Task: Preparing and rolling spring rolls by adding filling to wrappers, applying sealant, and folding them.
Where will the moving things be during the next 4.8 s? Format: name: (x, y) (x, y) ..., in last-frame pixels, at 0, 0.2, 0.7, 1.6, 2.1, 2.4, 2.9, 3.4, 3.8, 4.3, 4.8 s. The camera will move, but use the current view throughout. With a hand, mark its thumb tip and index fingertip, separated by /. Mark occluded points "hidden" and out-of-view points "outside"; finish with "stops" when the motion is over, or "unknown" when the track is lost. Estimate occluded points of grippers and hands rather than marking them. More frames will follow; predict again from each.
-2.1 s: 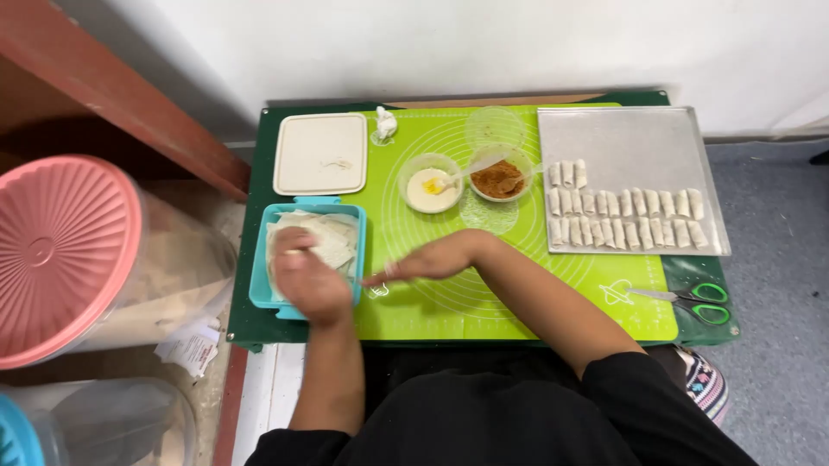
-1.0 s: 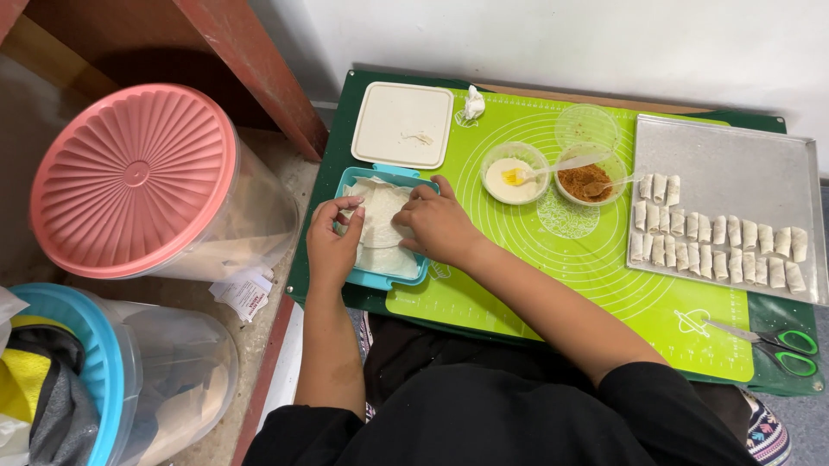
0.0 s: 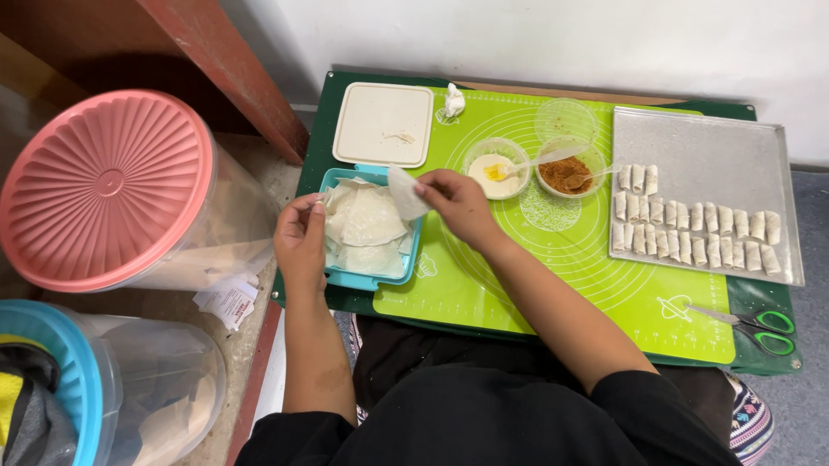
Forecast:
triangular spring roll wrapper: (405, 193) (508, 151) (517, 224) (534, 250) stops
left hand: (317, 206)/(318, 195) (341, 203)/(342, 193) (516, 198)/(534, 222) (522, 251)/(518, 226) (529, 212)/(523, 203) (560, 177)/(556, 177) (554, 155)/(539, 134) (563, 187)/(543, 147) stops
right hand: (418, 187)/(415, 184) (535, 159)/(537, 154) (531, 238)/(536, 233) (557, 256)/(565, 229) (603, 221)/(617, 201) (619, 170)/(626, 164) (636, 158)/(639, 152) (614, 160)/(616, 160) (614, 167)/(615, 165) (614, 172)/(616, 170) (622, 172)/(624, 170)

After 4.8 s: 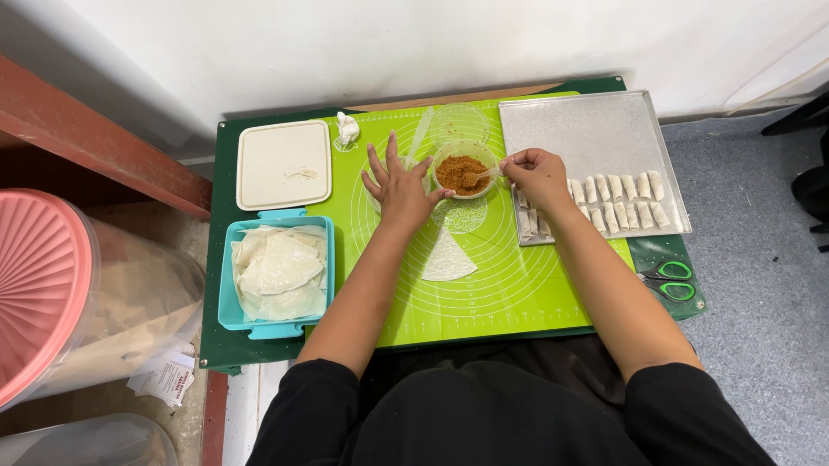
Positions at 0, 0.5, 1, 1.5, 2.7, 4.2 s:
small clear plastic spoon: (490, 171) (494, 167) (495, 177) (471, 250) (468, 257) (500, 177)
left hand: (450, 192)/(430, 163) (451, 194)/(428, 161) (441, 200)/(425, 183) (429, 283)/(423, 271) (423, 281)/(421, 278) (427, 249)/(424, 232)
right hand: (503, 168)/(505, 165) (507, 161)/(509, 159) (510, 175)/(515, 176) (487, 245)/(489, 240) (487, 255)/(489, 248) (516, 173)/(521, 171)

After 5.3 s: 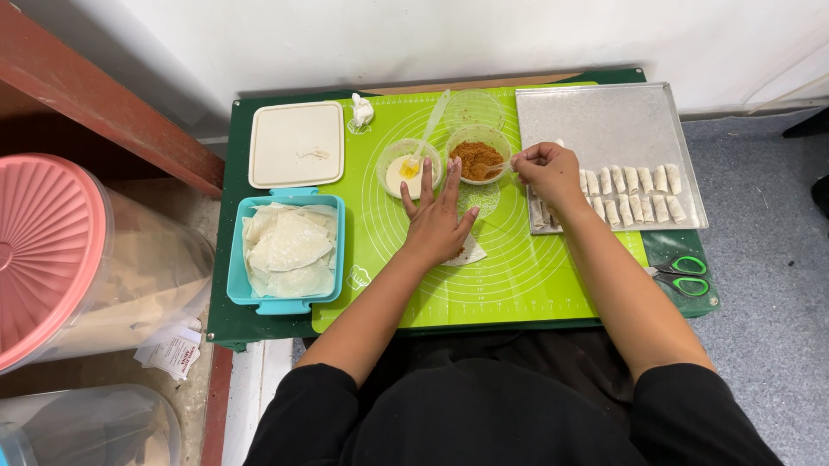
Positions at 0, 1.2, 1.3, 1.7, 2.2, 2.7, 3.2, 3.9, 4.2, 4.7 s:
small clear plastic spoon: (500, 166) (479, 233) (478, 236) (477, 244) (477, 244) (466, 251) (468, 252) (469, 259) (476, 256) (486, 262)
left hand: (477, 207)/(458, 163) (438, 273)/(432, 264) (438, 270)/(432, 264) stops
right hand: (515, 164)/(518, 161) (497, 231)/(501, 225) (495, 235)/(498, 229) (497, 241)/(497, 237) (503, 236)/(498, 239) (486, 244)/(477, 252) (494, 249)/(482, 254) (494, 257)/(486, 262) (504, 255)/(495, 260) (514, 254)/(501, 263)

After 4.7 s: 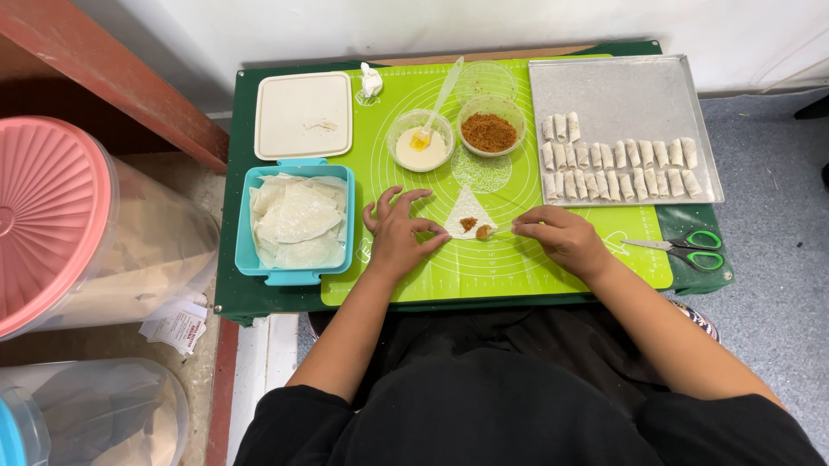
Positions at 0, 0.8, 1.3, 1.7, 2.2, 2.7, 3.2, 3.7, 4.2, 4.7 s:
small clear plastic spoon: (501, 230) (503, 230) (498, 221) (487, 214) (486, 217) (516, 128) (517, 119) (517, 110) stops
yellow silicone brush with clear handle: (440, 98) (440, 98) (440, 98) (440, 98) (440, 98) (440, 98) (434, 107) (454, 123) (479, 152) (492, 142)
left hand: (445, 236)/(440, 236) (445, 237)/(441, 236) (444, 237)/(440, 235) (444, 236)/(440, 236) (444, 237)/(440, 236) (442, 224)/(439, 218) (397, 165)/(368, 154) (403, 157)/(394, 151) (406, 159)/(393, 145) (402, 164)/(390, 148)
right hand: (529, 224)/(516, 233) (529, 224)/(517, 235) (526, 215)/(516, 222) (504, 208)/(502, 200) (498, 210)/(498, 204) (530, 123)/(532, 118) (438, 73)/(468, 59) (463, 113)/(450, 113) (480, 157)/(479, 160) (498, 139)/(494, 145)

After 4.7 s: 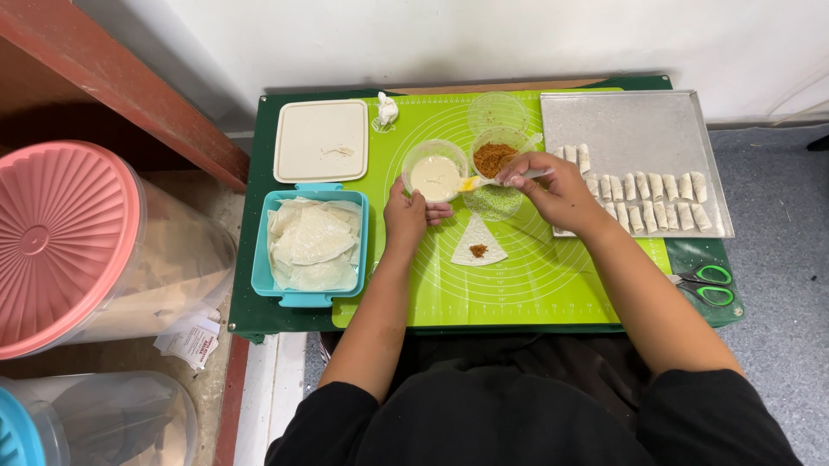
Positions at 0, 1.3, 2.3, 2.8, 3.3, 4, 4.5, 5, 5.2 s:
yellow silicone brush with clear handle: (505, 179) (517, 154) (532, 206) (524, 212) (523, 214) (526, 198) (535, 200) (528, 207) (534, 204)
left hand: (416, 192)/(405, 176) (416, 195)/(404, 180) (454, 248)/(465, 235) stops
right hand: (511, 176)/(507, 181) (535, 139)/(529, 148) (568, 195)/(564, 199) (549, 202)/(546, 206) (547, 204)/(544, 208) (552, 183)/(556, 183) (559, 187)/(564, 189) (546, 194)/(552, 195) (557, 192)/(563, 194)

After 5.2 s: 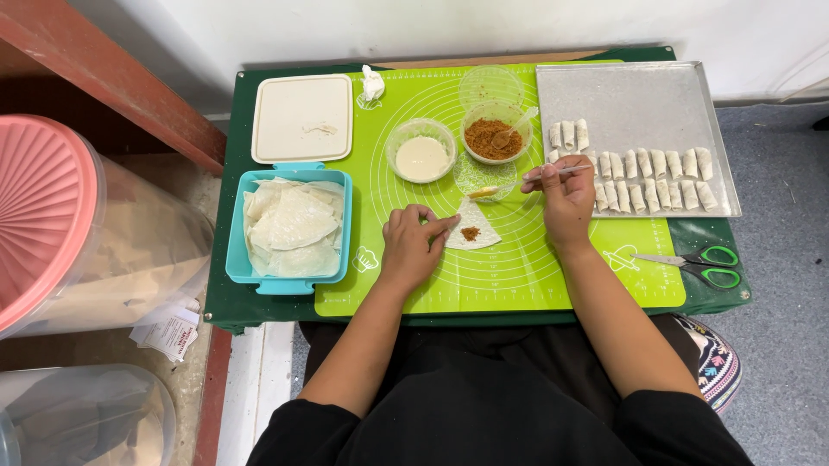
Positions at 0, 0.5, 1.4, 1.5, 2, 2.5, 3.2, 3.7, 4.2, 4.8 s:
yellow silicone brush with clear handle: (527, 180) (521, 183) (515, 185) (520, 181) (524, 182) (518, 190) (512, 194) (520, 191) (513, 192) (532, 154)
right hand: (552, 166)/(558, 169) (543, 169)/(549, 171) (536, 170)/(541, 172) (541, 167)/(546, 168) (549, 169)/(552, 170) (538, 175)/(542, 177) (525, 183)/(530, 185) (540, 181)/(542, 183) (528, 181)/(531, 183) (571, 145)/(571, 146)

